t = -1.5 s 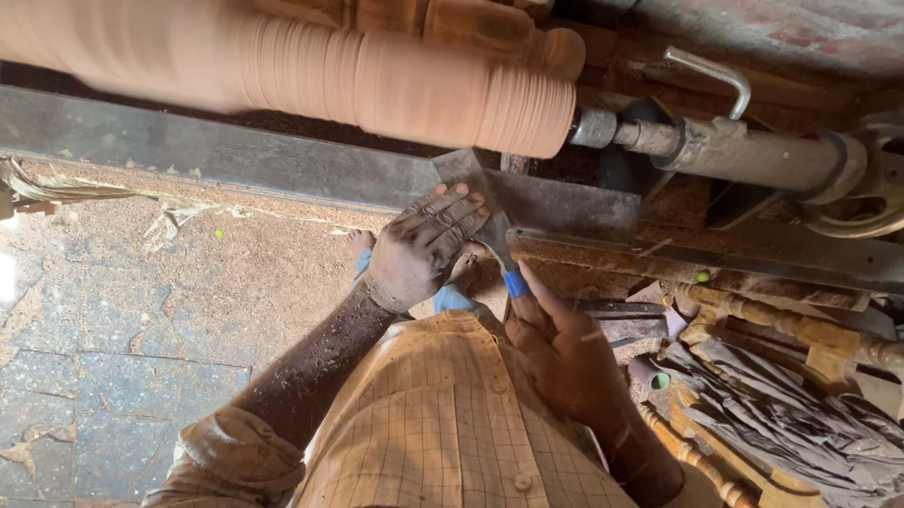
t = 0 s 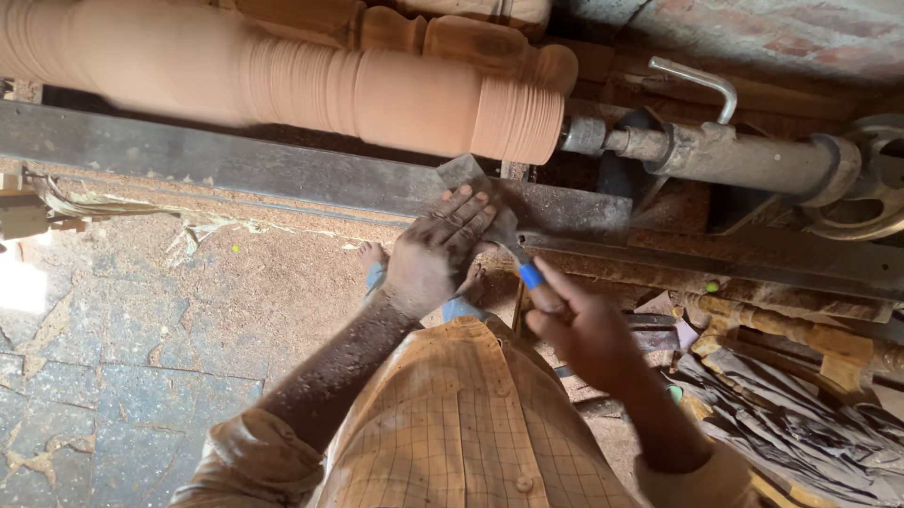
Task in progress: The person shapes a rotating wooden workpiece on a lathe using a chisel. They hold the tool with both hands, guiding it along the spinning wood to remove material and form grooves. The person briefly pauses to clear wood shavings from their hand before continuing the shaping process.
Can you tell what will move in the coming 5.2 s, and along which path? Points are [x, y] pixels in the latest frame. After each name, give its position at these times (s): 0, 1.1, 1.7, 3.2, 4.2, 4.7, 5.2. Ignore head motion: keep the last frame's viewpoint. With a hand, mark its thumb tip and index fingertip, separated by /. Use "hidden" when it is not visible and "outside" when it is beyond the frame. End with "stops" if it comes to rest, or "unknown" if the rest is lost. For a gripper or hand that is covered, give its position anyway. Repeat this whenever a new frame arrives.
wide flat chisel with blue-banded wooden handle: [518, 254] [484, 263] [482, 257] [524, 260] [482, 255] [492, 256] [512, 284]
left hand: [491, 245]/[489, 211] [476, 243]/[497, 218] [468, 229]/[491, 211] [506, 228]/[537, 217] [480, 221]/[495, 211] [482, 215]/[512, 205] [298, 315]/[288, 300]
right hand: [535, 314]/[547, 258] [459, 328]/[503, 278] [448, 318]/[495, 268] [496, 327]/[537, 274] [452, 324]/[503, 268] [462, 319]/[510, 271] [492, 345]/[528, 292]

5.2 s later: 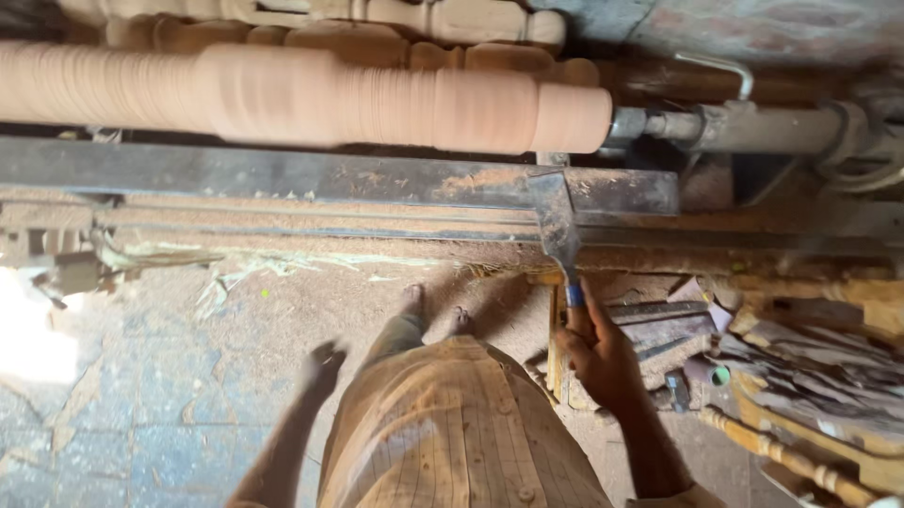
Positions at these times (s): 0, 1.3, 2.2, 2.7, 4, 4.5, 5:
wide flat chisel with blue-banded wooden handle: [569, 271] [397, 256] [414, 233] [428, 219] [402, 237] [433, 225] [443, 209]
left hand: [355, 336]/[341, 325] [376, 243]/[395, 214] [390, 253]/[389, 190] [402, 208]/[400, 180] [374, 240]/[381, 194] [409, 212]/[405, 191] [412, 198]/[407, 176]
right hand: [559, 330]/[584, 277] [387, 318]/[408, 257] [422, 293]/[435, 231] [458, 271]/[452, 213] [412, 296]/[416, 232] [454, 280]/[455, 219] [475, 253]/[461, 198]

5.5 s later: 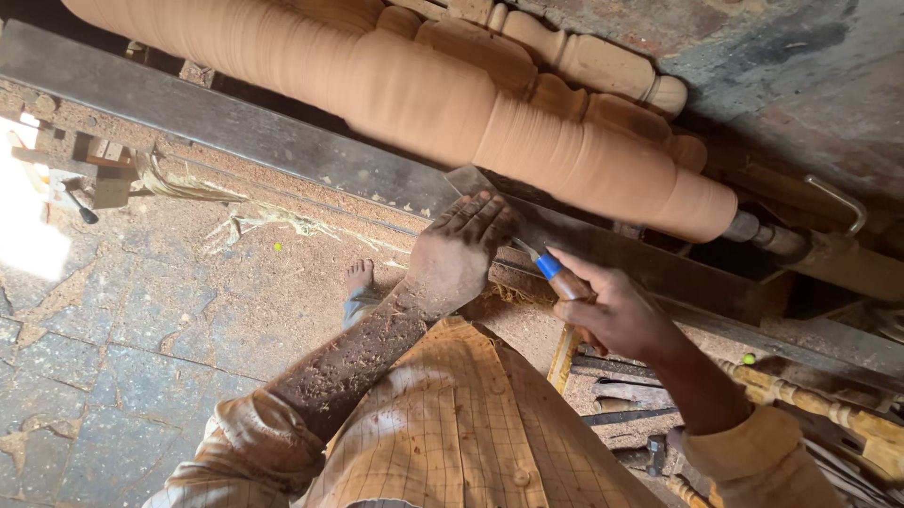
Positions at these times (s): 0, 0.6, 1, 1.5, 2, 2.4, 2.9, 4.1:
wide flat chisel with blue-banded wooden handle: [533, 251] [492, 272] [514, 268] [529, 261] [502, 285] [470, 276] [474, 268] [472, 268]
left hand: [502, 236]/[506, 211] [459, 250]/[484, 220] [490, 244]/[496, 223] [488, 240]/[498, 220] [477, 262]/[496, 237] [465, 251]/[488, 230] [457, 243]/[491, 223] [461, 234]/[489, 224]
right hand: [557, 310]/[553, 249] [494, 333]/[509, 273] [518, 333]/[530, 267] [550, 316]/[549, 255] [492, 346]/[521, 290] [433, 331]/[482, 293] [437, 323]/[488, 286] [434, 325]/[488, 286]

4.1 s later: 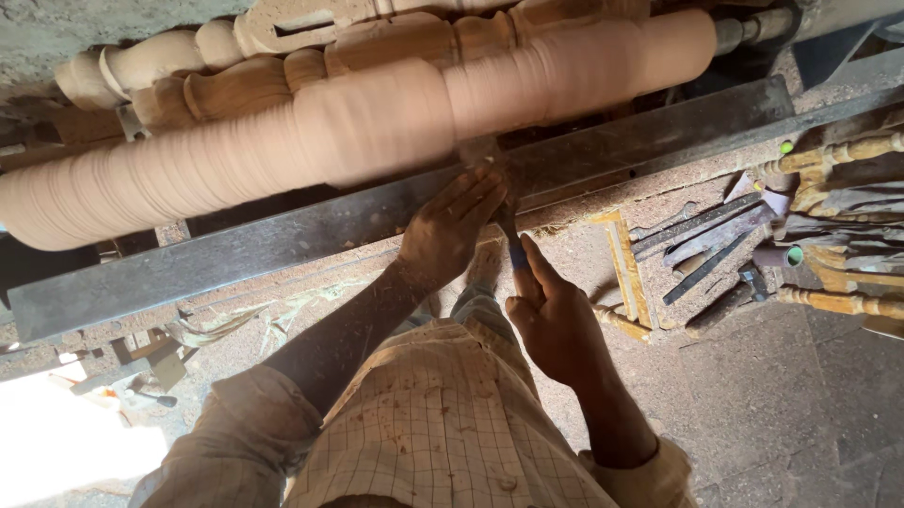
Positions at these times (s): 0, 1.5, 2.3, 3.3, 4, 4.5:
wide flat chisel with blue-banded wooden handle: [511, 234] [507, 237] [505, 236] [509, 231] [507, 236] [554, 223]
left hand: [481, 212]/[500, 186] [482, 212]/[497, 187] [478, 211]/[498, 184] [481, 209]/[496, 180] [488, 214]/[500, 186] [535, 208]/[547, 175]
right hand: [514, 302]/[534, 240] [509, 303]/[527, 238] [508, 300]/[524, 227] [510, 294]/[529, 227] [512, 304]/[528, 231] [562, 289]/[572, 219]

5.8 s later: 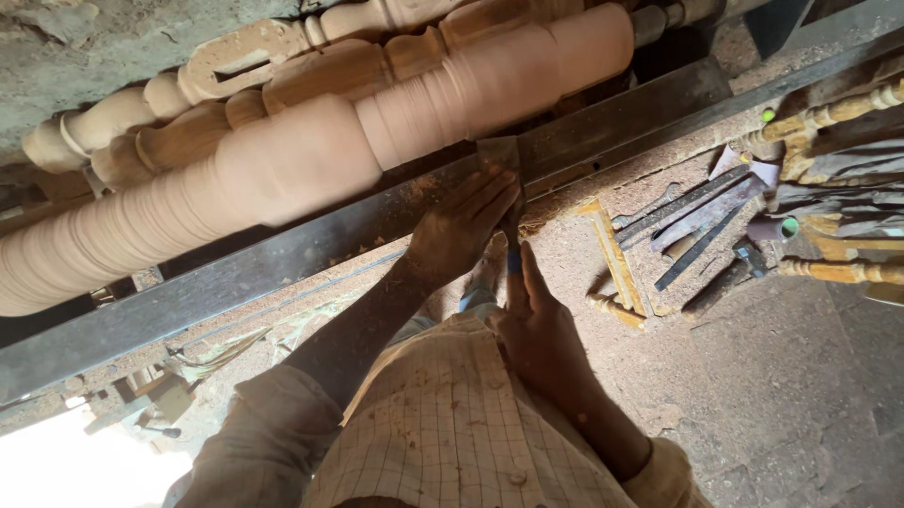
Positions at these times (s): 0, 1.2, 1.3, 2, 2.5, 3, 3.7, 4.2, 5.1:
wide flat chisel with blue-banded wooden handle: [511, 238] [494, 235] [492, 235] [486, 233] [503, 232] [520, 235] [516, 226] [501, 235] [500, 221]
left hand: [503, 220]/[516, 186] [486, 220]/[509, 182] [484, 222]/[506, 183] [477, 217]/[503, 180] [489, 216]/[504, 182] [506, 222]/[509, 190] [499, 208]/[505, 182] [484, 212]/[483, 192] [479, 204]/[485, 176]
right hand: [496, 316]/[533, 244] [474, 310]/[511, 245] [470, 313]/[509, 251] [462, 305]/[506, 237] [494, 305]/[521, 236] [528, 303]/[538, 231] [526, 294]/[534, 222] [517, 305]/[521, 230] [517, 292]/[520, 219]

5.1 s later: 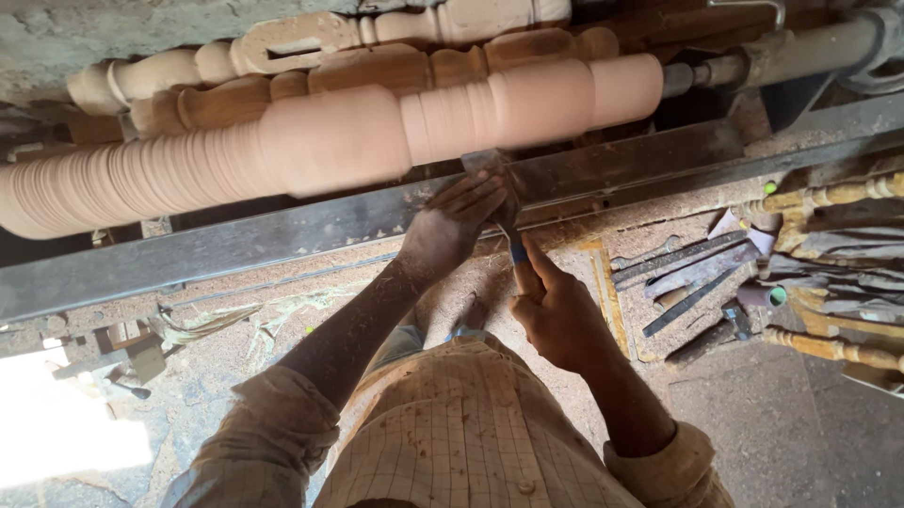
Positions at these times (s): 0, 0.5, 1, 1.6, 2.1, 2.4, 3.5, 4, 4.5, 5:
wide flat chisel with blue-banded wooden handle: [511, 234] [490, 238] [464, 249] [460, 247] [488, 235] [557, 274] [642, 276] [385, 314] [331, 289] [326, 274]
left hand: [493, 216]/[504, 190] [473, 221]/[483, 196] [448, 228]/[455, 203] [446, 216]/[457, 202] [478, 216]/[484, 192] [497, 174]/[463, 97] [479, 301]/[475, 263] [335, 323]/[329, 283] [324, 264]/[329, 245] [308, 249]/[313, 230]
right hand: [517, 302]/[531, 235] [491, 308]/[510, 238] [463, 318]/[483, 249] [453, 314]/[481, 247] [484, 300]/[510, 238] [557, 345]/[575, 286] [626, 342]/[650, 283] [392, 382]/[409, 316] [320, 358]/[350, 293] [321, 347]/[351, 279]

